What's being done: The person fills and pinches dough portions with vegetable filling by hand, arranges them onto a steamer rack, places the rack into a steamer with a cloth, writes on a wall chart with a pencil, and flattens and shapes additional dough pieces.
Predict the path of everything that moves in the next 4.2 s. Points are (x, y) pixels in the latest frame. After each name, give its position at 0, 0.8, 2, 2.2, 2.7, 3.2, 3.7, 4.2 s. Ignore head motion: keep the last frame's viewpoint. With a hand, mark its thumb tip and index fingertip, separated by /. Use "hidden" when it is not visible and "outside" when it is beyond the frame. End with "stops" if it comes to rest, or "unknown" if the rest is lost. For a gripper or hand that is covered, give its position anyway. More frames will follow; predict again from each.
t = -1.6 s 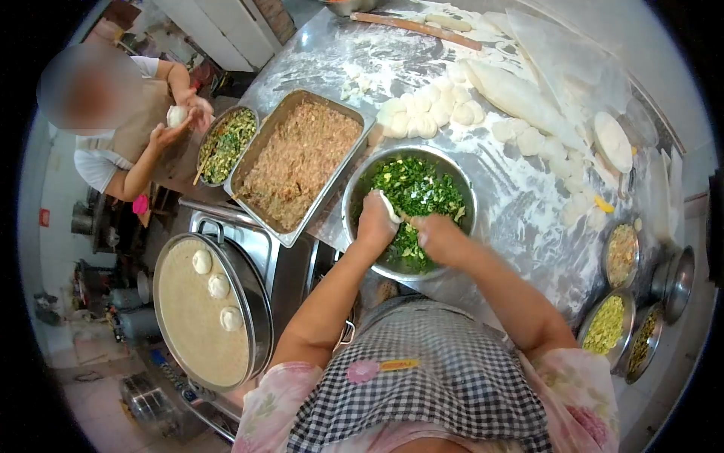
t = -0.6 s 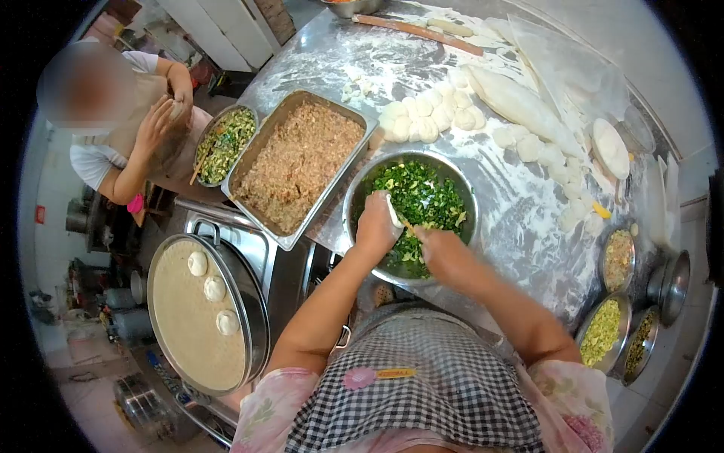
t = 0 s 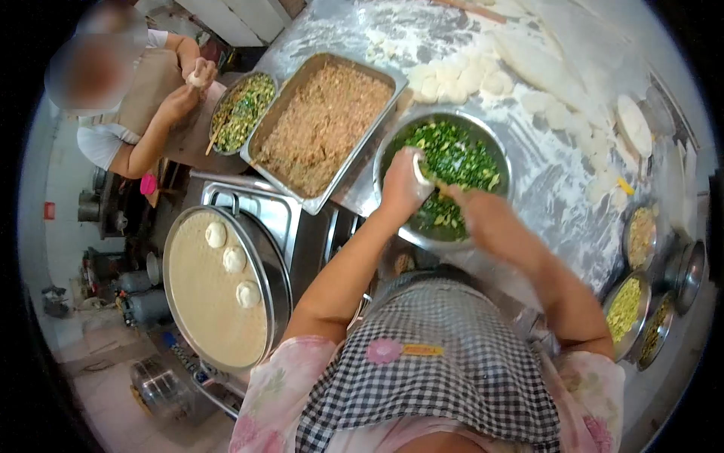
wooden filling spatula: (442, 187) (469, 145) hidden hidden (472, 180) stops
white dough bun: (421, 170) (429, 193) (433, 187) (449, 193) (426, 202) (321, 340) (242, 331) (250, 329)
left hand: (431, 179)/(420, 156) (446, 233)/(449, 160) (459, 194)/(444, 162) (481, 216)/(454, 150) (444, 204)/(440, 189) (296, 322)/(315, 321) (241, 331)/(232, 319) (238, 333)/(243, 330)
right hand: (475, 207)/(460, 192) (455, 198)/(453, 169) (464, 186)/(455, 167) (472, 187)/(463, 170) (447, 213)/(431, 205) (369, 298)/(358, 294) (335, 355)/(331, 349) (385, 352)/(381, 344)

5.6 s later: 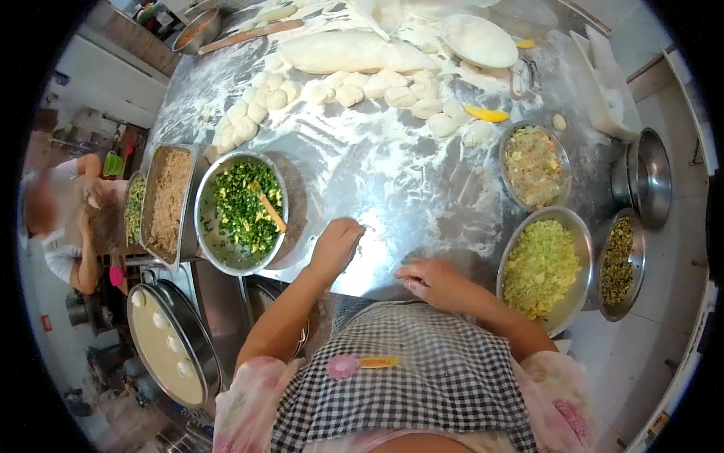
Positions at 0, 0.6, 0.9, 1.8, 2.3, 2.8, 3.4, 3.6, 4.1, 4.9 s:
wooden filling spatula: (268, 207) (268, 207) (268, 207) (268, 207) (257, 199) (232, 218) (238, 207) (249, 175) (252, 184) (229, 219)
white dough bun: hidden hidden (345, 212) (290, 243) (202, 247) (194, 247) (209, 220) (223, 209) (231, 210) (230, 213)
left hand: (363, 241)/(362, 229) (374, 211)/(353, 179) (347, 208)/(327, 184) (263, 240)/(267, 221) (212, 255)/(200, 237) (202, 248)/(198, 238) (219, 219)/(212, 209) (235, 210)/(230, 204) (240, 216)/(223, 206) (240, 219)/(220, 202)
right hand: (408, 283)/(401, 275) (412, 269)/(404, 260) (406, 286)/(398, 278) (295, 236)/(303, 235) (264, 210)/(257, 201) (234, 232)/(232, 221) (247, 219)/(246, 214) (253, 191)/(253, 188) (259, 207)/(253, 199) (240, 224)/(237, 217)

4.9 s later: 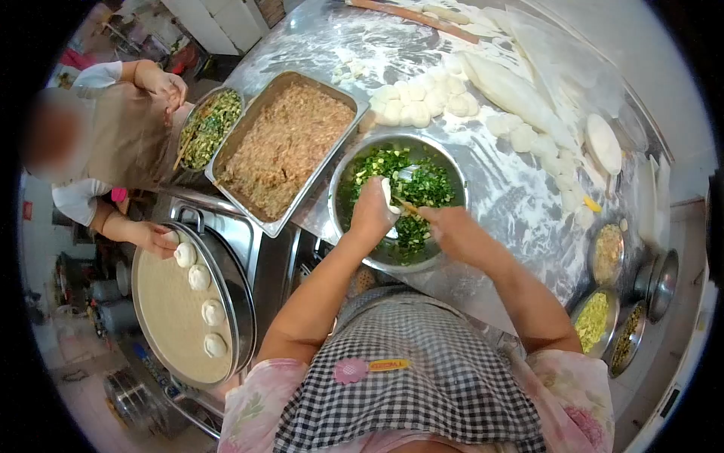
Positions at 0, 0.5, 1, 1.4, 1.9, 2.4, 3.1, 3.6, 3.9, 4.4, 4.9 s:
wooden filling spatula: (411, 208) (427, 206) (396, 217) (423, 187) (438, 158) (419, 203) stops
white dough bun: (388, 196) (384, 201) (382, 197) (367, 192) (393, 207) (386, 201) (381, 198) (374, 216) (348, 226) (341, 249) (356, 251)
left hand: (397, 208)/(380, 179) (392, 216)/(378, 183) (392, 209)/(377, 177) (388, 200)/(375, 178) (413, 234)/(406, 181) (405, 232)/(409, 189) (397, 212)/(391, 182) (393, 248)/(384, 178) (365, 258)/(356, 179) (354, 267)/(350, 229) (377, 260)/(370, 253)
right hand: (439, 223)/(424, 211) (446, 227)/(435, 217) (413, 247)/(405, 224) (446, 231)/(433, 207) (419, 217)/(411, 195) (461, 228)/(439, 207) (408, 214)/(404, 197) (396, 223)/(392, 196) (363, 239)/(360, 222) (346, 252)/(336, 232) (389, 256)/(367, 243)

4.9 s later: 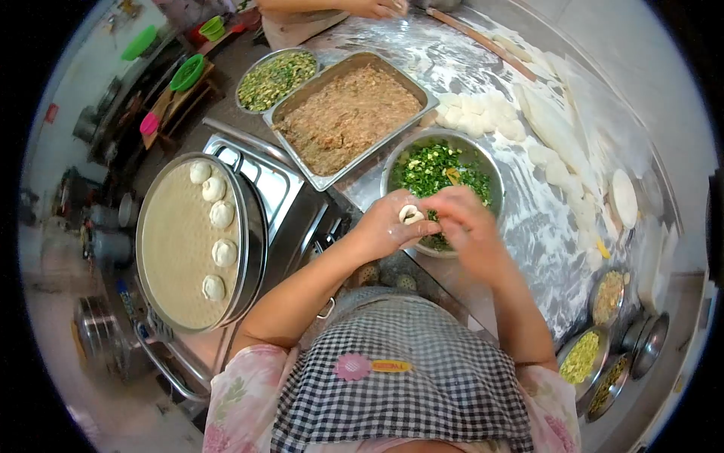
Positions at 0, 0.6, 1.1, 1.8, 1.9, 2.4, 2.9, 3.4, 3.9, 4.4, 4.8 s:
wooden filling spatula: (455, 178) (455, 178) (455, 178) (455, 178) (455, 178) (455, 178) (456, 191) (473, 194) (493, 221) (540, 266) (554, 263)
steel bowl of chopped dark greens: (442, 190) (442, 190) (442, 190) (442, 190) (442, 190) (442, 190) (442, 190) (446, 194) (446, 194) (447, 197) (520, 252)
white dough bun: (411, 215) (295, 293) (199, 259) stops
left hand: (431, 225)/(423, 220) (262, 275)/(279, 282) (196, 258)/(190, 240) (191, 267)/(186, 261) (190, 266)/(186, 261) (204, 291)/(198, 286) (195, 281)/(191, 269) (409, 210)/(401, 202) (399, 208)/(398, 207) (402, 213)/(402, 208) (477, 250)/(473, 243)
right hand: (448, 220)/(433, 202) (392, 296)/(382, 294) (252, 278)/(246, 274) (191, 260)/(188, 251) (191, 259)/(189, 251) (203, 267)/(198, 256) (441, 212)/(446, 204) (501, 221)/(493, 206) (521, 250)/(514, 256) (532, 290)/(527, 295) (556, 294)/(550, 291)

